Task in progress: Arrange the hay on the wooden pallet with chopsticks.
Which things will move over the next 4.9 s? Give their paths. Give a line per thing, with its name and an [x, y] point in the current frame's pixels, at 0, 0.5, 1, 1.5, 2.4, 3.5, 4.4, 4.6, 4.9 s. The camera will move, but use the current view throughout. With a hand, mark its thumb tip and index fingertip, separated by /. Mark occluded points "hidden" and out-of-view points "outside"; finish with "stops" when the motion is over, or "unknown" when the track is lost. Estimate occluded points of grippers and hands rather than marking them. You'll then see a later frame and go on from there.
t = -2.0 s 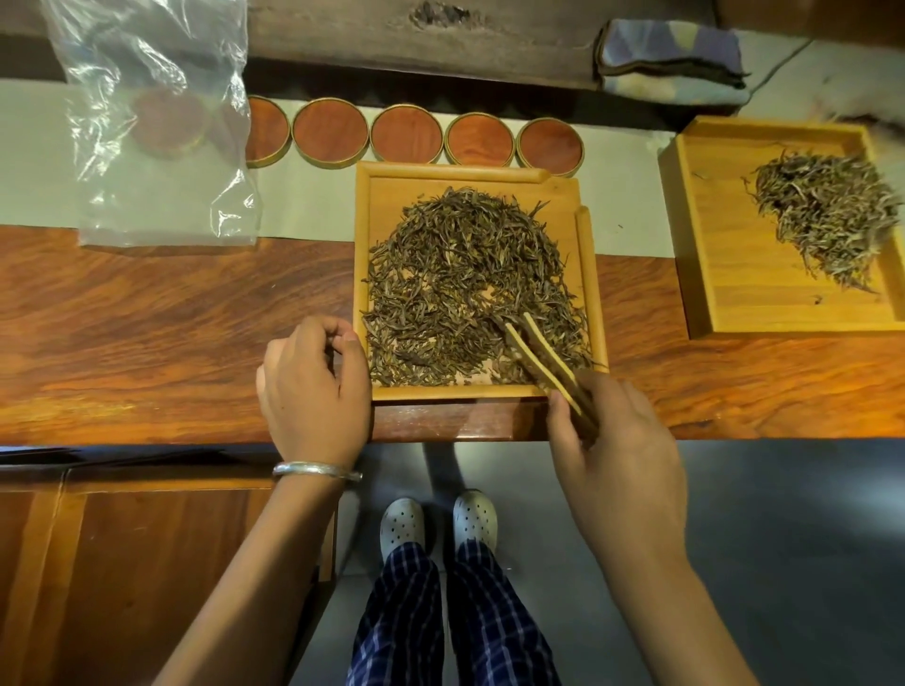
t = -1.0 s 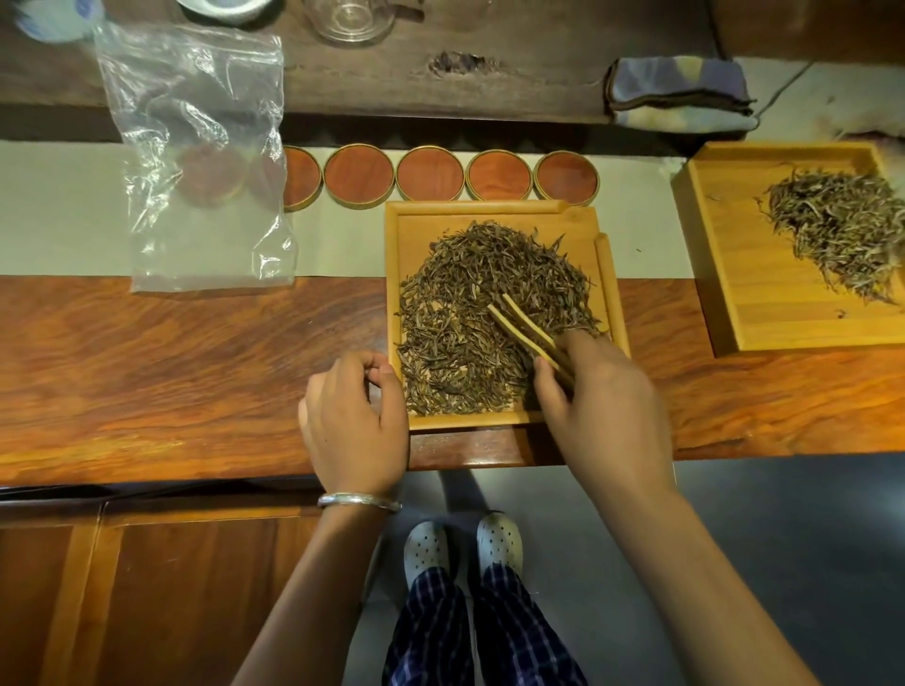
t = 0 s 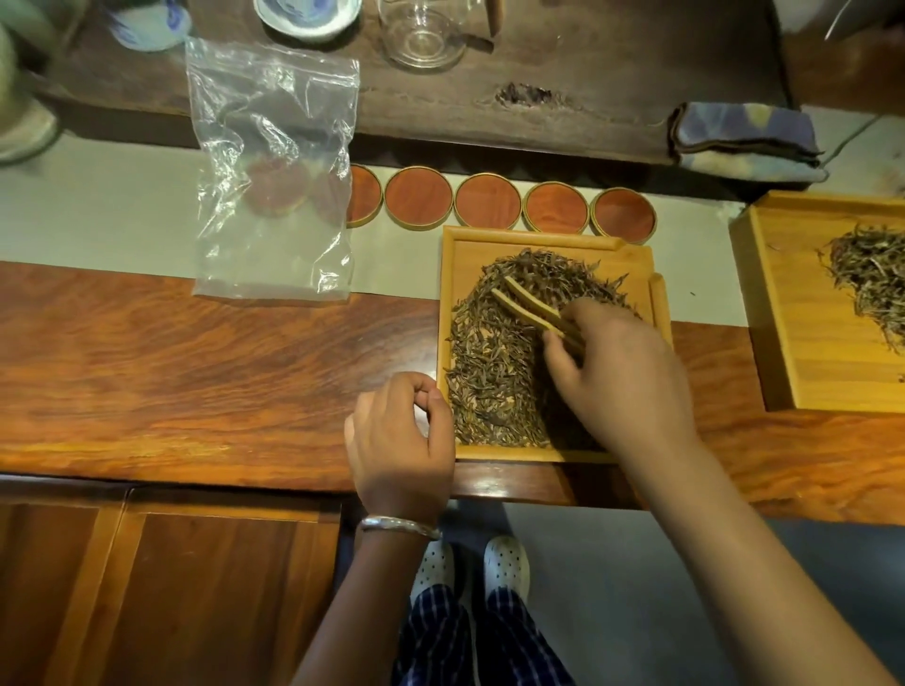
bamboo tongs: [546, 315] [526, 289] [525, 274] [519, 322] [585, 311] [650, 361] [676, 364] [680, 380] [688, 380]
right hand: [549, 325]/[564, 323] [530, 298]/[545, 291] [529, 282]/[548, 279] [529, 332]/[540, 322] [588, 320]/[599, 320] [652, 373]/[658, 369] [680, 374]/[692, 386] [680, 392]/[692, 406] [689, 394]/[697, 405]

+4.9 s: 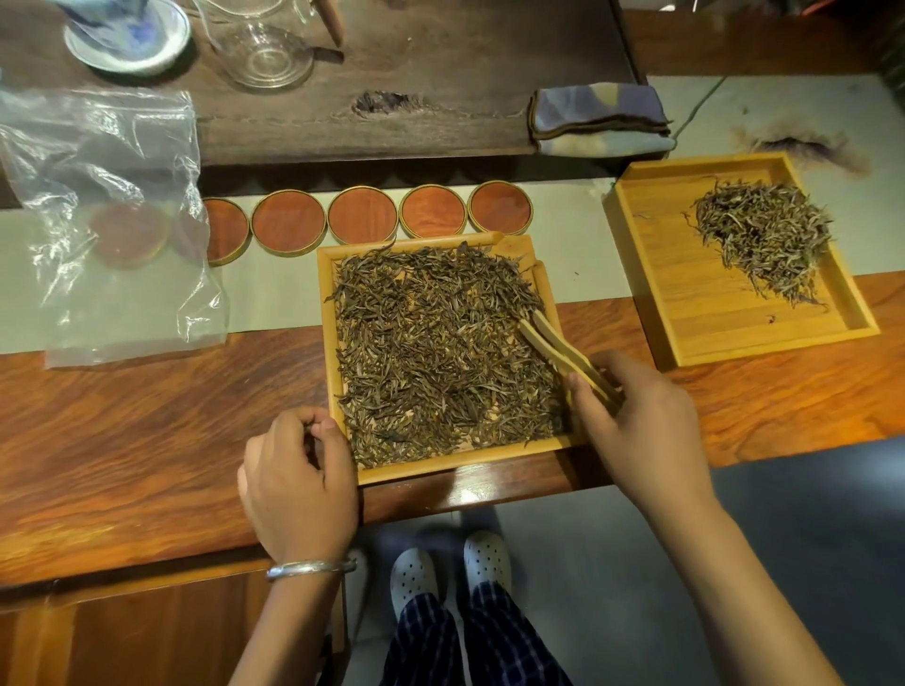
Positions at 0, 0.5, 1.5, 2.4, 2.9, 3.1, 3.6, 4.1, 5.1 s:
bamboo tongs: [571, 362] [533, 287] [500, 342] [518, 444] [449, 414] [470, 424] [429, 409] [441, 419] [447, 398]
right hand: [573, 376]/[584, 384] [539, 293]/[553, 293] [504, 353]/[517, 350] [526, 473]/[534, 459] [459, 436]/[469, 423] [478, 444]/[490, 430] [443, 429]/[454, 417] [452, 443]/[463, 428] [458, 417]/[468, 406]

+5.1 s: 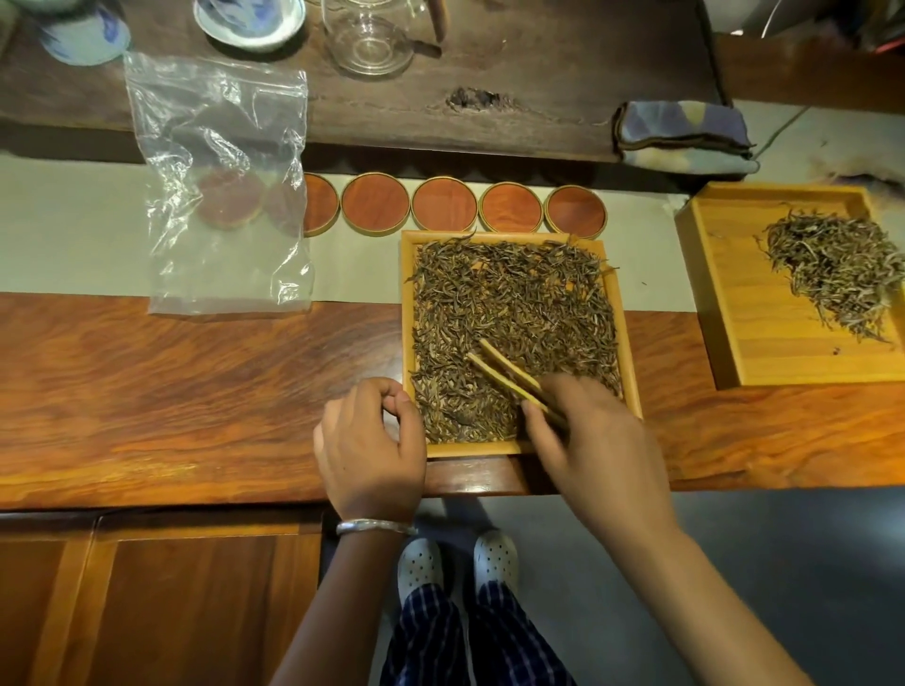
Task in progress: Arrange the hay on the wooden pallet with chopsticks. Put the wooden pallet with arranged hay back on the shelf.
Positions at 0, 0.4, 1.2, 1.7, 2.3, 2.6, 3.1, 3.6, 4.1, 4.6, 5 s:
bamboo tongs: [522, 385] [550, 372] [607, 345] [596, 405] [613, 198] [548, 126] [527, 124] [550, 128] stops
square wooden tray of dried strands: [516, 341] [516, 341] [516, 341] [516, 341] [516, 341] [516, 341] [516, 341] [516, 341] [521, 346] [539, 340] [515, 314]
pile of hay-like dried tea leaves: [515, 341] [514, 341] [513, 342] [516, 341] [521, 345] [521, 345] [521, 345] [521, 345] [525, 344] [544, 337] [521, 312]
left hand: [396, 397]/[405, 401] [396, 398]/[404, 403] [398, 399]/[406, 403] [396, 398]/[404, 402] [391, 385]/[399, 375] [385, 347]/[396, 336] [391, 336]/[403, 329] [393, 336]/[404, 329] [399, 350]/[401, 332] [405, 332]/[411, 314] [280, 319]/[306, 288]
right hand: [530, 404]/[538, 395] [552, 387]/[565, 374] [607, 360]/[617, 357] [601, 429]/[608, 418] [633, 214]/[625, 192] [559, 141]/[566, 134] [539, 137]/[541, 125] [651, 221]/[641, 215] [636, 342]/[623, 349] [668, 330]/[642, 329] [709, 265]/[680, 287]

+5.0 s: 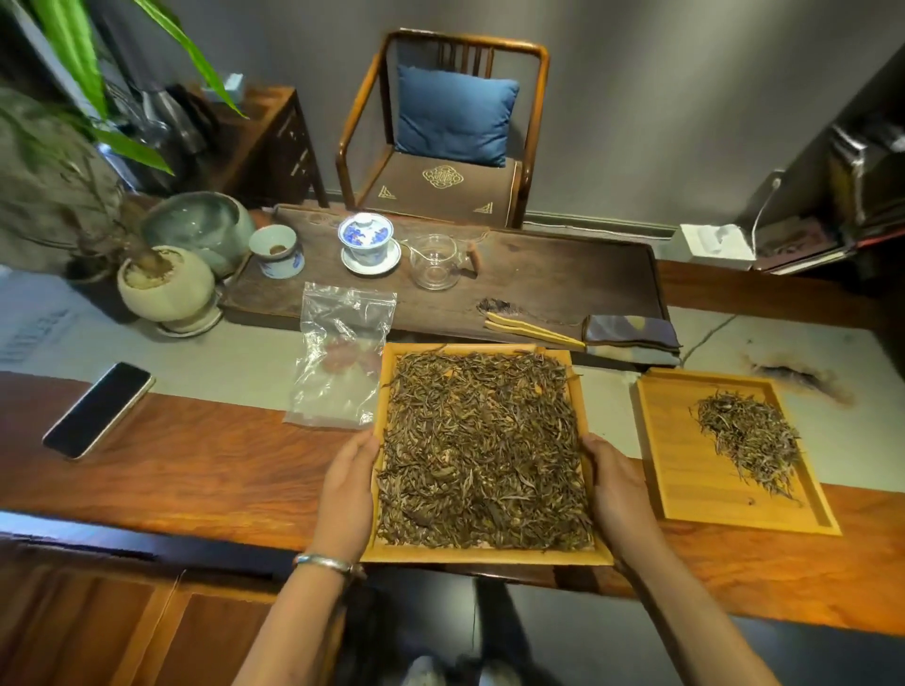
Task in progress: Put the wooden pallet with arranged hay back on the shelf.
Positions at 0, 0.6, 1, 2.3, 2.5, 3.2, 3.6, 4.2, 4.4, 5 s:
square wooden tray of dried strands: [484, 451] [195, 536] outside hidden hidden hidden hidden hidden hidden hidden
pile of hay-like dried tea leaves: [484, 451] [189, 541] outside hidden hidden hidden hidden hidden hidden hidden
left hand: [373, 441]/[386, 425] outside/[48, 622] outside unknown
right hand: [589, 435]/[567, 446] [323, 416]/[301, 436] outside unknown

